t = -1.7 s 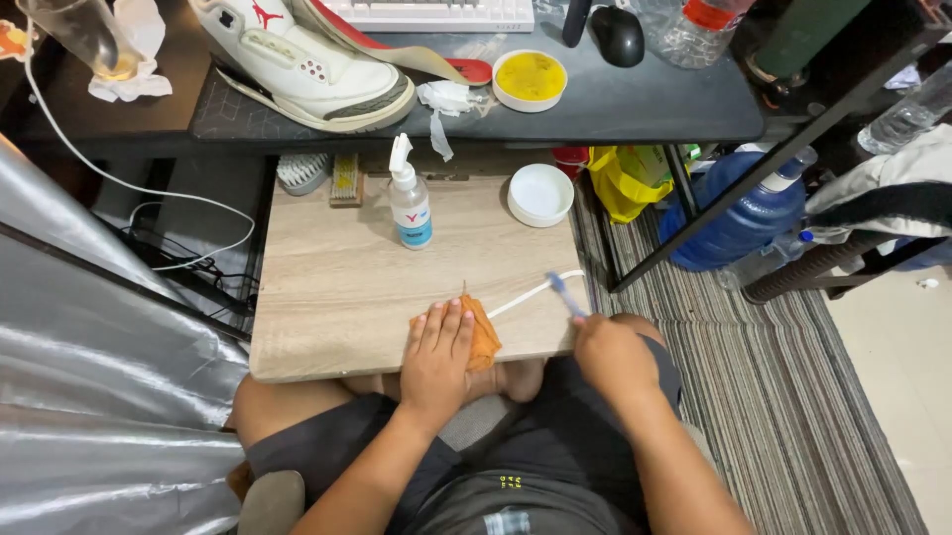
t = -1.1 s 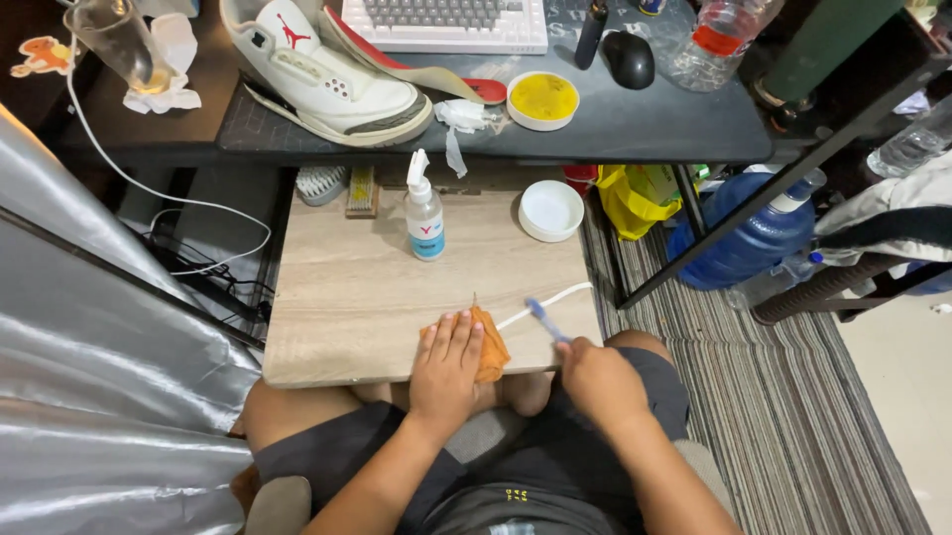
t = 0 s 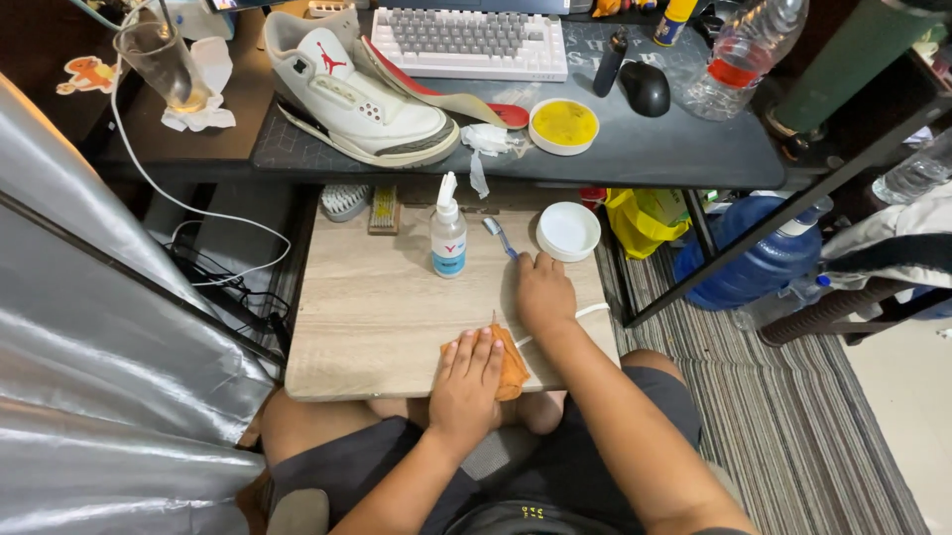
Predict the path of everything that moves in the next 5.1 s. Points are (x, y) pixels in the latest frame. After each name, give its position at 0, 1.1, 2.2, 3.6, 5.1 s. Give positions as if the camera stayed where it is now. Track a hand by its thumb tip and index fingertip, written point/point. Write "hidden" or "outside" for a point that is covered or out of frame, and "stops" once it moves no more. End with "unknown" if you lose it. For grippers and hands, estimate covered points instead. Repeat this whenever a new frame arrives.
clear spray bottle with blue label: (448, 239) (448, 239) (616, 429) (602, 427) (581, 349)
right hand: (529, 277)/(527, 258) (476, 246)/(500, 210) (567, 377)/(567, 370) (553, 371)/(550, 368) (544, 294)/(558, 262)

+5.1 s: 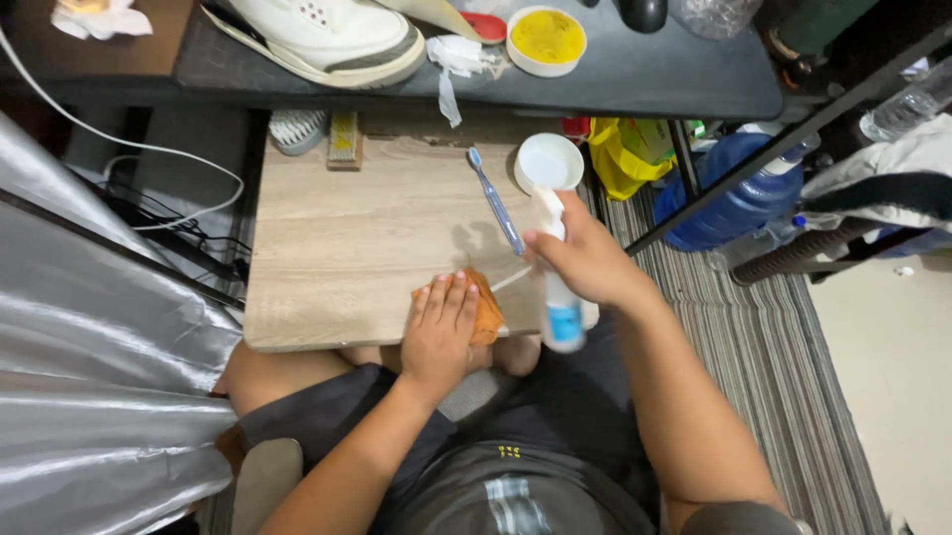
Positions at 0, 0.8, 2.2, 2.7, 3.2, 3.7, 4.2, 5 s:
blue toothbrush: (495, 204) (495, 204) (562, 274) (536, 299) (557, 290) (554, 298) (532, 310) (559, 289)
clear spray bottle with blue label: (558, 290) (418, 164) stops
right hand: (520, 231)/(535, 197) (395, 125)/(431, 101) (579, 294)/(575, 291) (549, 320)/(561, 326) (567, 315)/(581, 325) (565, 326)/(578, 334) (542, 331)/(558, 342) (571, 316)/(588, 326)

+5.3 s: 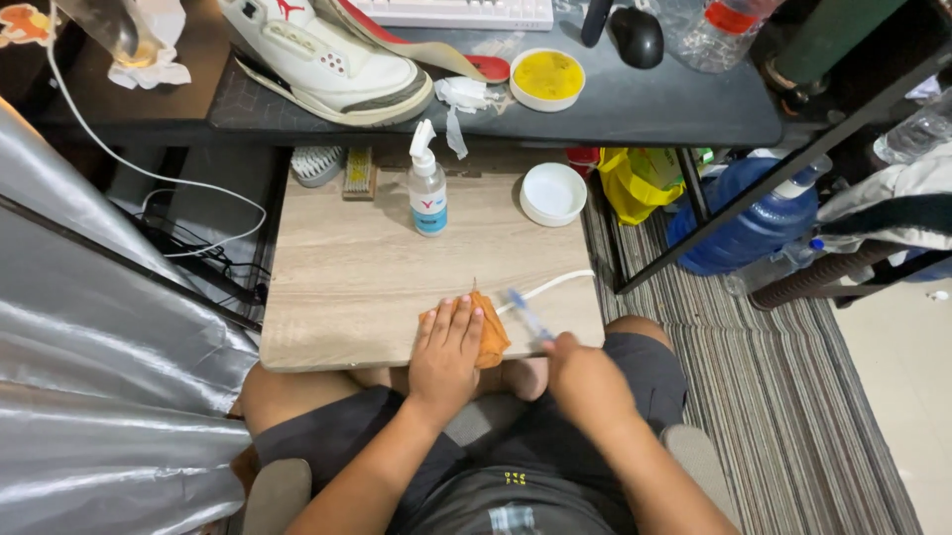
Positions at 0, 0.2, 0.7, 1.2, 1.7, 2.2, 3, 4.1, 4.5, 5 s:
blue toothbrush: (535, 325) (530, 330) (533, 330) (583, 308) (565, 313) (523, 340) (548, 328) (547, 320) (570, 310) (536, 330)
right hand: (549, 349)/(565, 360) (543, 354)/(560, 366) (547, 358)/(564, 365) (590, 331)/(609, 347) (574, 338)/(593, 352) (537, 362)/(555, 374) (561, 358)/(578, 368) (565, 347)/(578, 356) (582, 334)/(599, 347) (551, 351)/(565, 359)

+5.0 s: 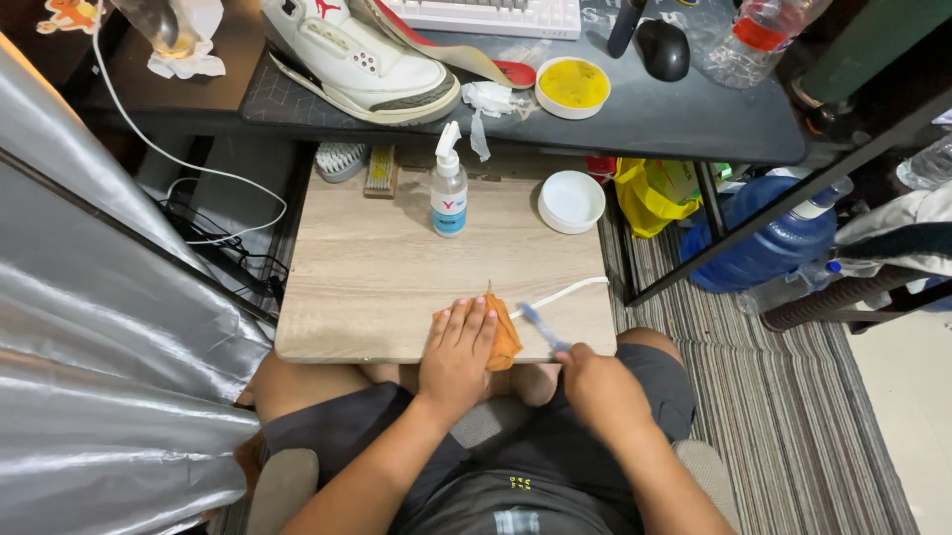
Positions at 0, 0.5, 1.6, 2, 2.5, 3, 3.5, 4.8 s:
blue toothbrush: (549, 336) (564, 324) (590, 315) (537, 339) (583, 312) (589, 314) (546, 332) (539, 340)
right hand: (564, 357)/(576, 366) (577, 350)/(593, 361) (601, 340)/(617, 354) (550, 366)/(566, 377) (595, 342)/(609, 356) (598, 335)/(617, 351) (561, 363)/(574, 373) (551, 365)/(565, 374)

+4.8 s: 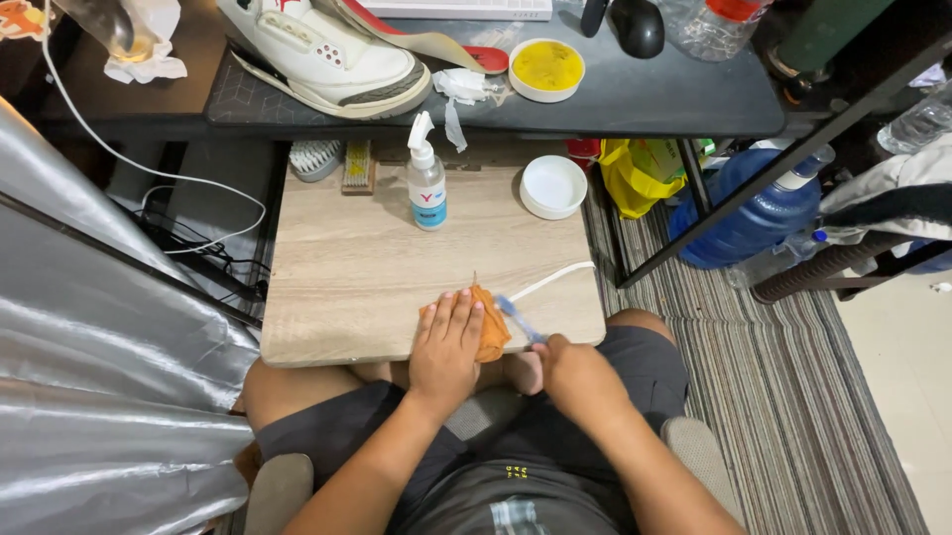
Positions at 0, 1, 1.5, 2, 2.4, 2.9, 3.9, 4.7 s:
blue toothbrush: (528, 328) (577, 301) (543, 319) (526, 331) (580, 299) (533, 327) (582, 298) (540, 324)
right hand: (541, 352)/(556, 360) (584, 329)/(603, 341) (557, 342)/(574, 354) (543, 353)/(558, 363) (590, 323)/(608, 337) (549, 346)/(563, 358) (592, 315)/(607, 330) (555, 342)/(568, 351)

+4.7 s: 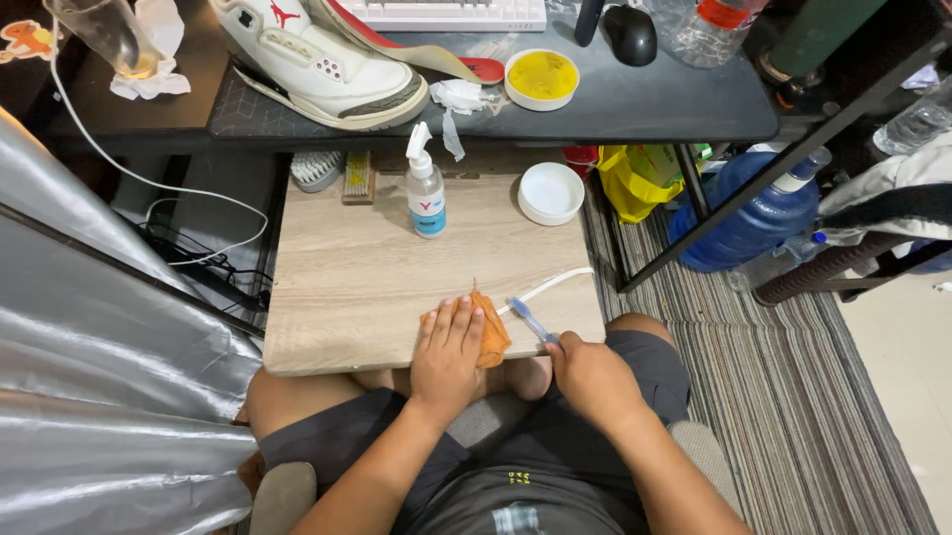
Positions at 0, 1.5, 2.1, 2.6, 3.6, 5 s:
blue toothbrush: (538, 330) (576, 306) (578, 304) (544, 326) (569, 305) (549, 319)
right hand: (554, 347)/(567, 356) (590, 326)/(599, 337) (591, 321)/(600, 331) (558, 342)/(567, 350) (583, 325)/(596, 337) (564, 336)/(575, 349)

